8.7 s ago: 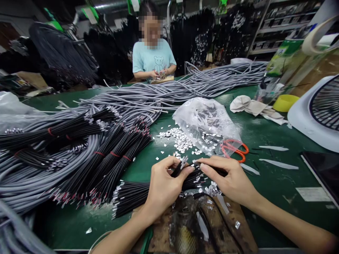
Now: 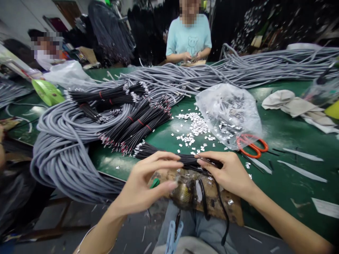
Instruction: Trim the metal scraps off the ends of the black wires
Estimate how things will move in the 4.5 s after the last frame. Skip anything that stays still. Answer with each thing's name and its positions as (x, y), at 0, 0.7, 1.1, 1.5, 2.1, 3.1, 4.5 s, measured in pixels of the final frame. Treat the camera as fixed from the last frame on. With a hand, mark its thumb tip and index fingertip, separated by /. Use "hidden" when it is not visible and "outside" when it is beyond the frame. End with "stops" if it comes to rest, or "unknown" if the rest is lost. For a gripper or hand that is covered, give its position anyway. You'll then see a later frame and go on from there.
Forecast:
small black snips: (212, 163) (217, 157) (228, 148) (219, 154) (220, 153) (220, 155) (222, 151)
bundle of black wires with metal tips: (171, 157) (171, 157) (180, 157) (179, 156) (177, 156) stops
left hand: (183, 180)/(187, 168) (202, 136)/(206, 131) (211, 153)/(209, 158) (204, 141)/(198, 148) (203, 148)/(195, 151) (206, 152)/(194, 155) (203, 145)/(189, 152)
right hand: (202, 160)/(195, 157) (207, 156)/(199, 154) (215, 144)/(211, 138) (215, 154)/(210, 155) (212, 150)/(206, 142) (209, 151)/(206, 148) (211, 146)/(204, 142)

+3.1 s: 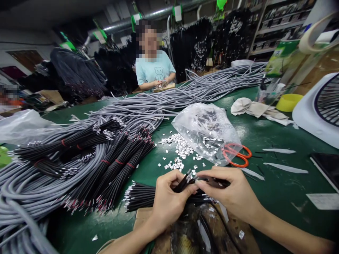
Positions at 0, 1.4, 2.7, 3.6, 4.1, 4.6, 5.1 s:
left hand: (198, 183)/(187, 191) (192, 177)/(180, 189) (196, 181)/(191, 184) (195, 181)/(189, 188) (194, 181)/(191, 191) (195, 182)/(191, 188) (194, 182)/(186, 190)

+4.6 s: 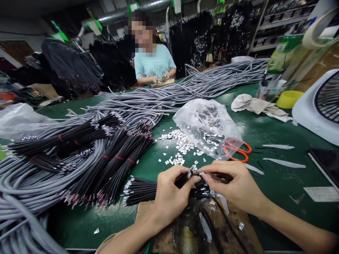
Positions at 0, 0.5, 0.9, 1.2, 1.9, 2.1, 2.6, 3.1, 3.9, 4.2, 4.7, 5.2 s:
small black snips: (217, 176) (216, 175) (218, 171) (223, 161) (210, 172) (211, 174) (218, 167) (216, 174) (216, 168) (214, 172) stops
left hand: (196, 176)/(193, 182) (196, 176)/(188, 184) (197, 175)/(194, 187) (190, 168)/(190, 173) (191, 171)/(178, 182) (192, 173)/(180, 182) (194, 173)/(189, 180) (196, 176)/(192, 178) (194, 170)/(191, 175) (193, 170)/(188, 172) (190, 168)/(185, 177) (192, 170)/(186, 171)
right hand: (206, 177)/(198, 175) (203, 176)/(197, 175) (208, 168)/(202, 169) (208, 156)/(207, 160) (200, 172)/(192, 163) (200, 172)/(191, 167) (203, 167)/(197, 165) (205, 175)/(196, 174) (203, 166)/(197, 160) (202, 171)/(196, 167) stops

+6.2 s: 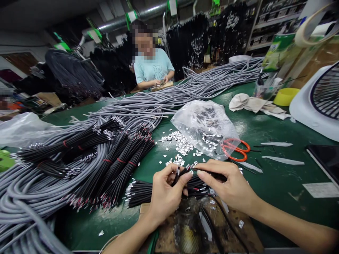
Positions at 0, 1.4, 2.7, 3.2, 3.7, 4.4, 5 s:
small black snips: (213, 175) (219, 163) (212, 168) (211, 167) (209, 174) (213, 175) (215, 168)
left hand: (191, 172)/(184, 178) (196, 178)/(195, 193) (191, 173)/(192, 175) (192, 172)/(190, 179) (190, 173)/(188, 175) (195, 178)/(188, 184) (195, 177)/(195, 190)
right hand: (200, 173)/(193, 170) (212, 163)/(204, 160) (200, 171)/(197, 163) (202, 169)/(203, 170) (199, 173)/(193, 167) (200, 176)/(196, 174) (207, 166)/(200, 165)

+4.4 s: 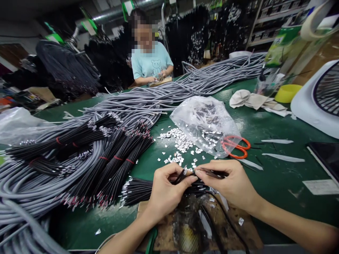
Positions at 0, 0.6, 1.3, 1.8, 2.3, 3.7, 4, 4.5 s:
small black snips: (213, 173) (215, 165) (210, 163) (208, 174) (209, 173) (212, 176) (212, 175) (217, 167)
left hand: (195, 176)/(187, 182) (195, 175)/(194, 188) (187, 170)/(180, 178) (189, 174)/(178, 180) (190, 174)/(177, 181) (195, 179)/(186, 187) (195, 180)/(192, 185) (196, 182)/(198, 196)
right hand: (200, 174)/(196, 172) (207, 163)/(200, 163) (200, 166)/(195, 152) (198, 173)/(190, 168) (198, 173)/(190, 167) (202, 180)/(192, 175) (201, 178)/(194, 175) (207, 168)/(200, 168)

